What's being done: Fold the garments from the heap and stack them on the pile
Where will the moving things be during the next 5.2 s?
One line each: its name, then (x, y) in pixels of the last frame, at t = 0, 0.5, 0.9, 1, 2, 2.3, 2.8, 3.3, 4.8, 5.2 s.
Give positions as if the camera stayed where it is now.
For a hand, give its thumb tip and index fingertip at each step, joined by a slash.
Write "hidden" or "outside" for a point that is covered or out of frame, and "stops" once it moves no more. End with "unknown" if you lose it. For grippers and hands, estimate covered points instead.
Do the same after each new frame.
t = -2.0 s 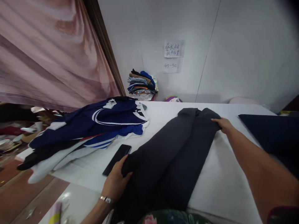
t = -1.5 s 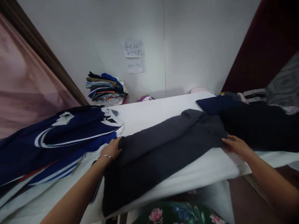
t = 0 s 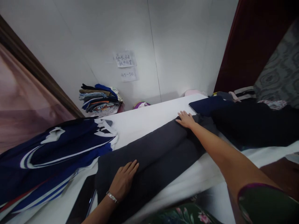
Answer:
dark grey garment: (156, 159) (157, 159) (162, 159) (164, 157) (171, 153) (171, 154) (173, 152) (169, 158) (159, 159) (173, 151)
left hand: (130, 175)/(139, 165) (132, 157)/(130, 149) (134, 160)/(130, 152) (134, 160)/(130, 152) (116, 194)/(116, 183) (116, 195)/(112, 200) (121, 195)/(117, 201) (106, 193)/(102, 197) (137, 170)/(134, 160) (109, 175)/(103, 170)
right hand: (177, 120)/(178, 114) (180, 125)/(181, 120) (177, 126)/(178, 120) (176, 129)/(177, 123) (173, 152)/(169, 141) (175, 158)/(170, 148) (174, 159)/(169, 149) (166, 155)/(162, 146) (172, 131)/(172, 124) (170, 141)/(169, 134)

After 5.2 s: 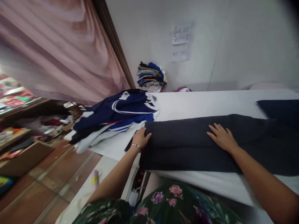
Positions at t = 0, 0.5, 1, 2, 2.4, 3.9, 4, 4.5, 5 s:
dark grey garment: (210, 143) (209, 142) (209, 142) (211, 143) (210, 144) hidden (235, 142) (249, 143) (242, 141)
left hand: (150, 134)/(147, 129) (150, 127)/(145, 125) (152, 123)/(151, 125) (152, 136)/(153, 132) (154, 140)/(151, 130) unknown

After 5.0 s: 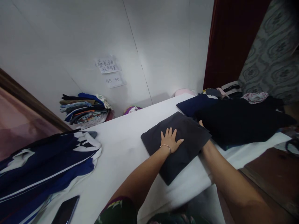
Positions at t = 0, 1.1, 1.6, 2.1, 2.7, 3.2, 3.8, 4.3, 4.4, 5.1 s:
dark grey garment: (177, 143) (174, 143) (147, 171) (152, 169) (156, 166) (155, 165) (147, 167) (149, 164) (145, 167) (145, 167)
left hand: (184, 139)/(176, 130) (159, 142)/(157, 142) (122, 170)/(121, 169) (124, 170)/(118, 165) (128, 148)/(128, 149) (127, 149)/(127, 148) (145, 203)/(142, 173) (148, 206)/(146, 177) (148, 205)/(146, 177) (139, 203)/(140, 183)
right hand: (189, 124)/(184, 126) (180, 129)/(182, 124) (161, 160)/(161, 149) (147, 141)/(153, 135) (150, 139)/(155, 135) (170, 131)/(171, 128) (179, 171)/(179, 160) (182, 167)/(182, 152) (175, 173)/(173, 154) (155, 165)/(156, 150)

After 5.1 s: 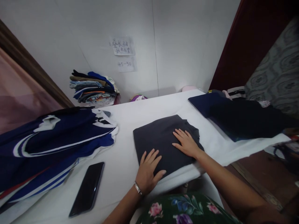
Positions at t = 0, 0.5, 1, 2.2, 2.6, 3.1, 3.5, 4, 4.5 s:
dark grey garment: (164, 144) (163, 149) (164, 150) (158, 151) (158, 150) (157, 151) (154, 148) (164, 128) (193, 99)
left hand: (162, 170)/(161, 156) (153, 157)/(150, 146) (141, 147)/(138, 142) (137, 151)/(139, 152) (137, 150)/(139, 152) (137, 150)/(140, 152) (137, 150)/(139, 152) (146, 132)/(148, 131) (177, 98)/(178, 98)
right hand: (174, 144)/(173, 133) (165, 129)/(167, 122) (166, 129)/(168, 123) (195, 128)/(194, 126) (193, 144)/(189, 142) (189, 141)/(184, 140) (185, 140)/(183, 131) (197, 119)/(193, 110) (222, 91)/(222, 84)

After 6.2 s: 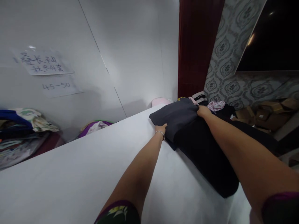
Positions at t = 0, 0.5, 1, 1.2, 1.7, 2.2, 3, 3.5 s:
right hand: (196, 109)/(196, 106) (182, 121)/(182, 116) unknown

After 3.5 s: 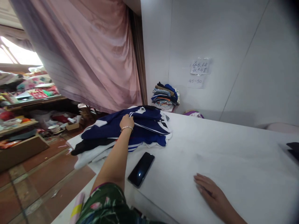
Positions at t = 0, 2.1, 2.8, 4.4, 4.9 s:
navy jacket with white trim: (128, 124) (177, 171) (170, 167) outside (263, 142)
left hand: (133, 117)/(131, 117) (225, 168)/(227, 171) (226, 178)/(221, 173) unknown
right hand: (199, 190)/(193, 181) (255, 173)/(247, 173) (225, 188)/(222, 185) unknown

